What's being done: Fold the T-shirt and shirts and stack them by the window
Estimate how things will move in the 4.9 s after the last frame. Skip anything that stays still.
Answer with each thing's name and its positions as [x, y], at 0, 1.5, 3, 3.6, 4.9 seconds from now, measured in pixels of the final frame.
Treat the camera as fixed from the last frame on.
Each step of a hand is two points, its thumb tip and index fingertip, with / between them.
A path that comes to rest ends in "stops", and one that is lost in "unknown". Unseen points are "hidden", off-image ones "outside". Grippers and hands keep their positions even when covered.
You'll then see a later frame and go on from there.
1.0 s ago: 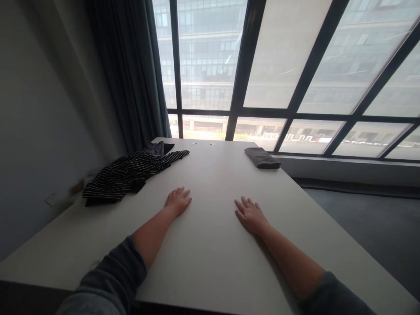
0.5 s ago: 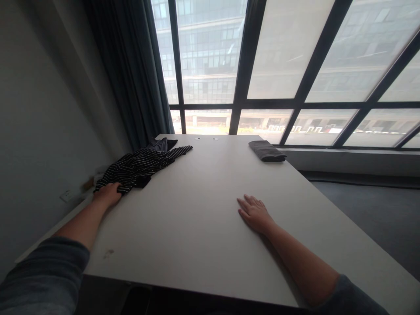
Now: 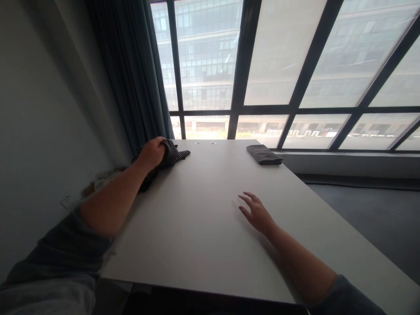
black shirt with white stripes: [165, 157] [210, 181] stops
left hand: [173, 150]/[177, 149] [213, 198]/[208, 193] [206, 192]/[203, 188] [203, 189]/[204, 194] [212, 214]/[216, 211]
right hand: [239, 207]/[237, 197] [236, 205]/[235, 198] [244, 191]/[248, 191] [243, 194]/[244, 193] [237, 210]/[232, 210]

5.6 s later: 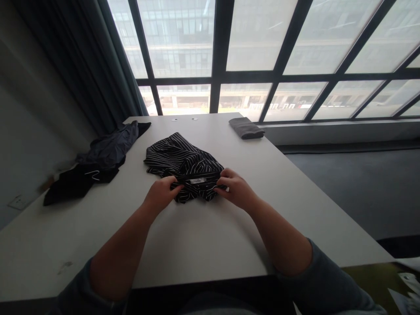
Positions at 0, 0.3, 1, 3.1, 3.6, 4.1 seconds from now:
black shirt with white stripes: [186, 164] [186, 164] [187, 164] [224, 43] [209, 158] [206, 186]
right hand: [215, 188]/[218, 189] [214, 194]/[212, 190] [210, 202]/[218, 200] unknown

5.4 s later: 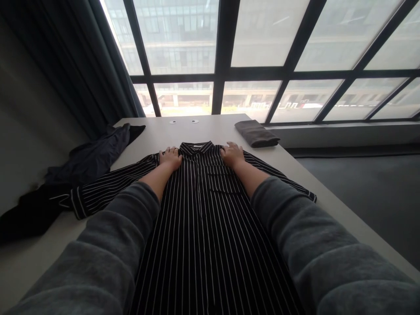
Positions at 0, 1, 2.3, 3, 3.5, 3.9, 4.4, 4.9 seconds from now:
black shirt with white stripes: [202, 214] [202, 217] [198, 220] [210, 229] [219, 251] [200, 210] [210, 224] [215, 222]
left hand: [183, 154]/[178, 148] [123, 189]/[120, 179] [108, 199]/[106, 189] [259, 196]/[252, 182] [280, 195]/[263, 183] unknown
right hand: [219, 151]/[221, 148] [262, 178]/[261, 169] [307, 175]/[313, 174] [310, 169]/[306, 166] [303, 152]/[301, 144] [220, 161]/[218, 147] [201, 188]/[201, 172] [239, 181]/[241, 170]

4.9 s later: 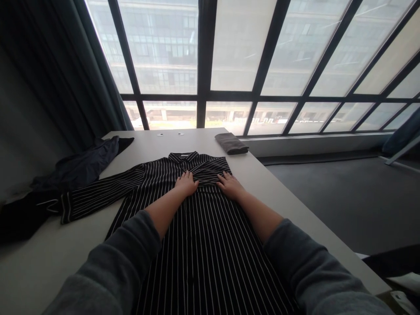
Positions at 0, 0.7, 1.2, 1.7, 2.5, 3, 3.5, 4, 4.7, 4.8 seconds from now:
black shirt with white stripes: [197, 219] [199, 222] [195, 225] [179, 230] [193, 212] [182, 231] [187, 223] [186, 219] [188, 215] [187, 214]
left hand: [199, 179]/[194, 171] [206, 177]/[198, 170] [103, 196]/[97, 199] [101, 201]/[95, 201] [105, 190]/[102, 191] [128, 164]/[125, 163] [175, 181]/[175, 175] [158, 175]/[153, 178] [157, 168]/[150, 164] [157, 167]/[150, 163]
right hand: [216, 182]/[218, 174] [222, 179]/[223, 171] [227, 177]/[227, 169] [141, 201]/[150, 187] [133, 203]/[146, 189] [156, 171]/[159, 167] [188, 174]/[191, 166] [188, 181]/[189, 172] unknown

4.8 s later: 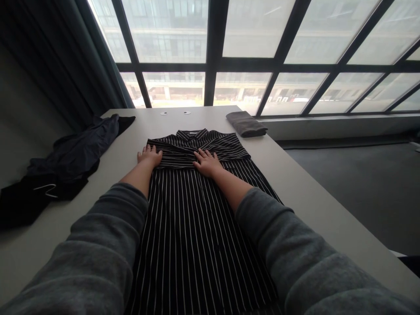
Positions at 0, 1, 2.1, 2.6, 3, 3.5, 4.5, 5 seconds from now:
black shirt with white stripes: [196, 201] [204, 218] [201, 239] [189, 242] [177, 232] [174, 236] [213, 225] [215, 233]
left hand: [161, 150]/[154, 146] outside/[138, 294] outside outside outside outside outside/[196, 299] outside
right hand: [193, 162]/[195, 152] [266, 265]/[257, 233] outside/[290, 281] [156, 190]/[155, 187] [136, 174]/[141, 167] [135, 167]/[141, 162] [183, 163]/[186, 154] [180, 182]/[179, 170]

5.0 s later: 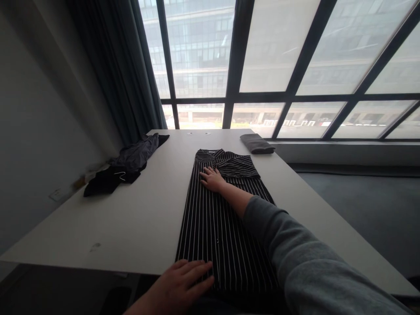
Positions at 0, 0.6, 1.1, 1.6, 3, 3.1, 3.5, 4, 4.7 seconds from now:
left hand: [195, 285]/[213, 280] [167, 283]/[169, 295] [170, 287]/[170, 283] [169, 292]/[172, 293] [176, 292]/[178, 299] [180, 290]/[179, 291] [180, 300]/[179, 311] [180, 277]/[188, 281] [201, 242]/[201, 238]
right hand: [201, 181]/[200, 173] [241, 240]/[226, 226] [278, 253]/[267, 243] [284, 247]/[275, 241] [286, 247]/[277, 244] [286, 247]/[277, 245] [287, 248]/[277, 245] [294, 264]/[283, 254] [317, 280]/[322, 281]

